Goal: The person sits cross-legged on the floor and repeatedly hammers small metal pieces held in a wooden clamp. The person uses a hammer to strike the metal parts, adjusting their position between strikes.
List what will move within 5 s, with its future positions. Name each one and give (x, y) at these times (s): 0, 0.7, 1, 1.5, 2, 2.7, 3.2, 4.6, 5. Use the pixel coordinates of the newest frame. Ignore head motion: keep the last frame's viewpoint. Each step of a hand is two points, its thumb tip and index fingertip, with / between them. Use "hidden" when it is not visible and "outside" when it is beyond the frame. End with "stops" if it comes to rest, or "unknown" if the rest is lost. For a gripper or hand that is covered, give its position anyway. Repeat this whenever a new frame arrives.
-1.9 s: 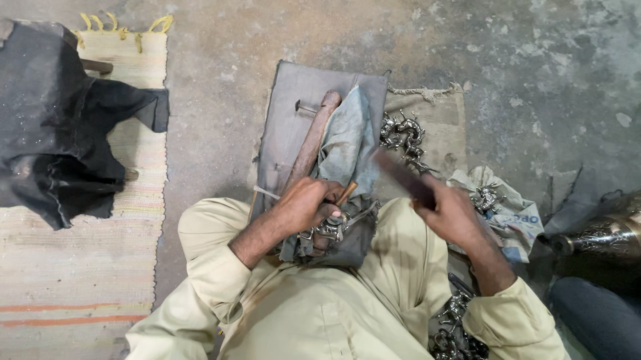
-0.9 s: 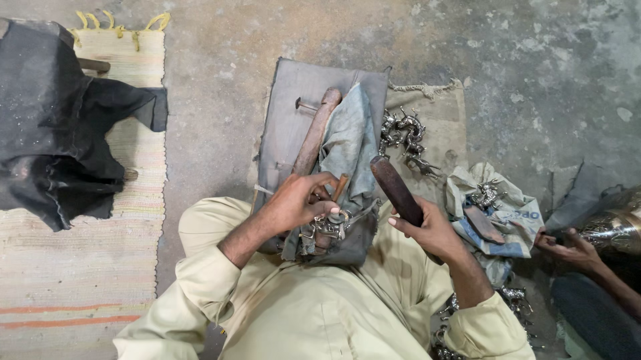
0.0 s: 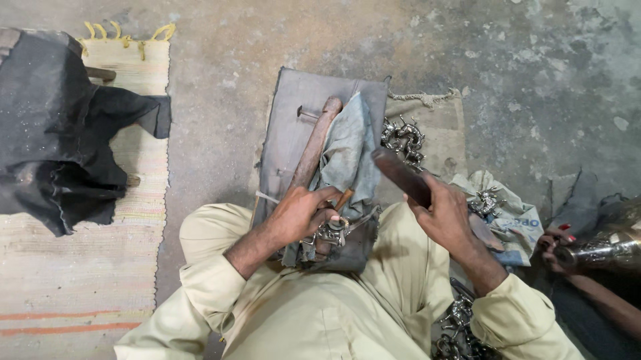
dark wooden mallet stick: (415, 187) (418, 198) (425, 191) (413, 203) (423, 189) (395, 247) (411, 252) stops
small orange-brown chisel: (342, 203) (344, 206) (346, 206) (343, 205) (346, 201) (349, 217) (355, 225) stops
left hand: (339, 215)/(340, 196) (341, 218)/(346, 197) (341, 218)/(347, 199) (339, 217)/(340, 198) (341, 217)/(345, 197) (341, 232)/(350, 213) (344, 237)/(354, 219) stops
right hand: (409, 197)/(418, 189) (419, 207)/(415, 184) (414, 205)/(422, 186) (413, 210)/(412, 192) (409, 205)/(417, 193) (378, 260)/(381, 246) (399, 256)/(411, 242) (411, 263)/(422, 242) (416, 267)/(422, 248)

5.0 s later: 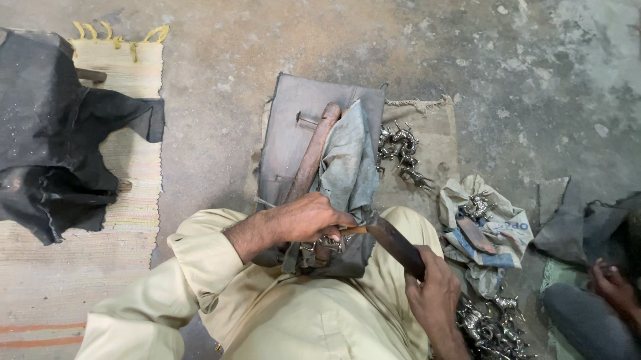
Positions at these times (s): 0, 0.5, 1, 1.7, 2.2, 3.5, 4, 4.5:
dark wooden mallet stick: (408, 254) (407, 254) (408, 249) (396, 233) (401, 206) (421, 203) (411, 185) (388, 204)
small orange-brown chisel: (351, 231) (349, 227) (353, 228) (338, 216) (338, 213) (343, 217) (339, 212) (305, 214)
left hand: (338, 240)/(353, 226) (340, 239)/(351, 222) (343, 240)/(351, 223) (337, 229)/(339, 208) (337, 227)/(335, 208) (340, 231)/(343, 212) (335, 226)/(335, 207) (322, 221)/(308, 210)
right hand: (410, 270)/(416, 251) (409, 269)/(415, 248) (414, 267)/(417, 242) (387, 248)/(393, 239) (402, 215)/(402, 198) (412, 216)/(424, 199) (406, 200)/(412, 181) (381, 224)/(387, 204)

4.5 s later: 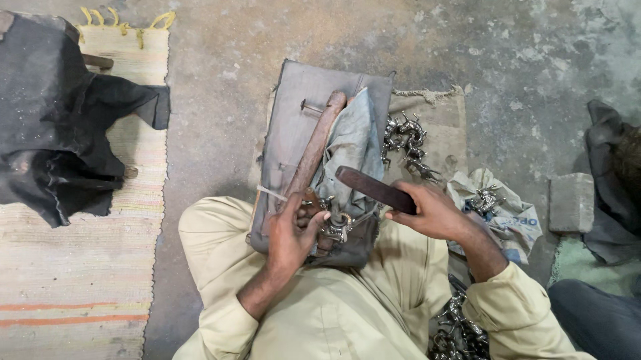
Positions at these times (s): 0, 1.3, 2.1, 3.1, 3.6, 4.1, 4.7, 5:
dark wooden mallet stick: (393, 197) (395, 146) (393, 143) (390, 142) (389, 145) (393, 144) (406, 149) (399, 178)
small orange-brown chisel: (309, 205) (307, 202) (311, 203) (309, 203) (310, 203) (314, 202) (304, 202) (291, 197)
left hand: (326, 213)/(312, 201) (320, 208)/(299, 191) (323, 209)/(306, 203) (324, 210)/(309, 200) (326, 210)/(307, 199) (327, 211)/(311, 200) (319, 210)/(305, 198) (307, 209)/(297, 193)
right hand: (385, 217)/(392, 197) (389, 156)/(371, 145) (389, 152)/(369, 140) (385, 150)/(363, 137) (389, 153)/(364, 139) (395, 154)/(375, 142) (402, 160)/(379, 146) (389, 202)/(394, 190)

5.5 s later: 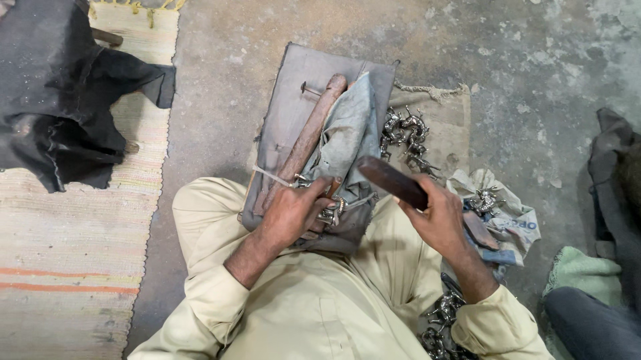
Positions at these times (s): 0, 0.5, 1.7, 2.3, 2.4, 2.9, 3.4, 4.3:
dark wooden mallet stick: (407, 188) (408, 181) (416, 200) (398, 201) (408, 197) (418, 188) (419, 200) (426, 206)
small orange-brown chisel: (330, 190) (326, 185) (321, 188) (339, 195) (338, 195) (341, 195) (345, 195) (352, 198)
left hand: (332, 205)/(332, 183) (321, 202)/(325, 179) (315, 201)/(319, 176) (330, 213)/(340, 188) (326, 219)/(340, 187) (330, 211)/(339, 188) (329, 218)/(346, 190) (331, 220)/(355, 192)
right hand: (399, 200)/(408, 179) (408, 189)/(410, 166) (416, 207)/(418, 191) (397, 216)/(402, 200) (405, 205)/(410, 190) (422, 199)/(423, 178) (420, 206)/(421, 185) (426, 213)/(428, 197)

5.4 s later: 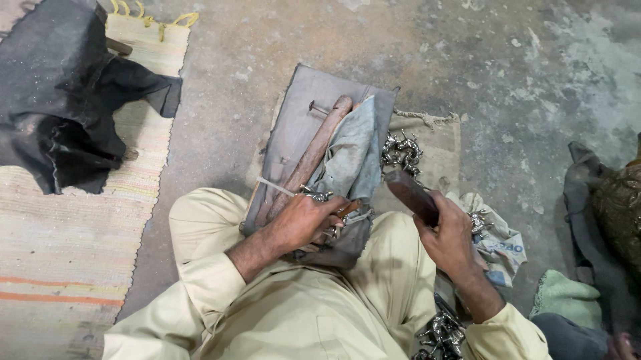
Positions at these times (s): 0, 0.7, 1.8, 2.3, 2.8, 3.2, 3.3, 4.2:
dark wooden mallet stick: (424, 204) (421, 211) (392, 202) (393, 158) (389, 150) (400, 155) (387, 144) (404, 162)
small orange-brown chisel: (346, 211) (349, 215) (315, 207) (313, 205) (322, 206) stops
left hand: (336, 224)/(345, 203) (329, 234)/(349, 209) (329, 217)/(318, 207) (330, 217)/(315, 204) (336, 220)/(320, 213) stops
right hand: (417, 215)/(422, 197) (424, 222)/(427, 205) (389, 215)/(385, 193) (388, 171)/(366, 154) (390, 160)/(373, 142) (400, 167)/(376, 151) (390, 159)/(377, 136) (402, 168)/(384, 159)

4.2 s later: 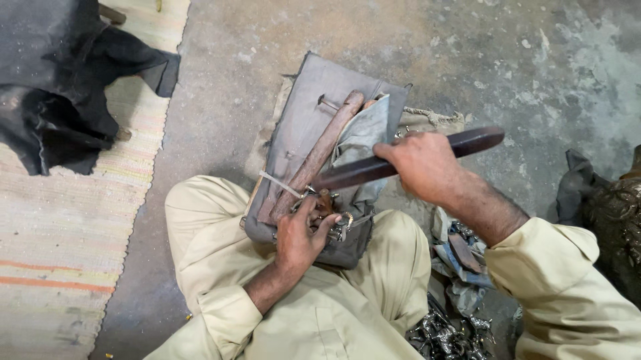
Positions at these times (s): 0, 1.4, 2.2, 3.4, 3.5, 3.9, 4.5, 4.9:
dark wooden mallet stick: (408, 159) (397, 177) (397, 164) (415, 170) (420, 180) (403, 178) (407, 165) (405, 164)
right hand: (405, 165)/(387, 155) (395, 187)/(389, 168) (399, 177)/(396, 157) (416, 180)/(417, 159) (419, 188)/(409, 169) (405, 189)/(397, 171) (406, 172)/(388, 154) (405, 175)/(391, 157)

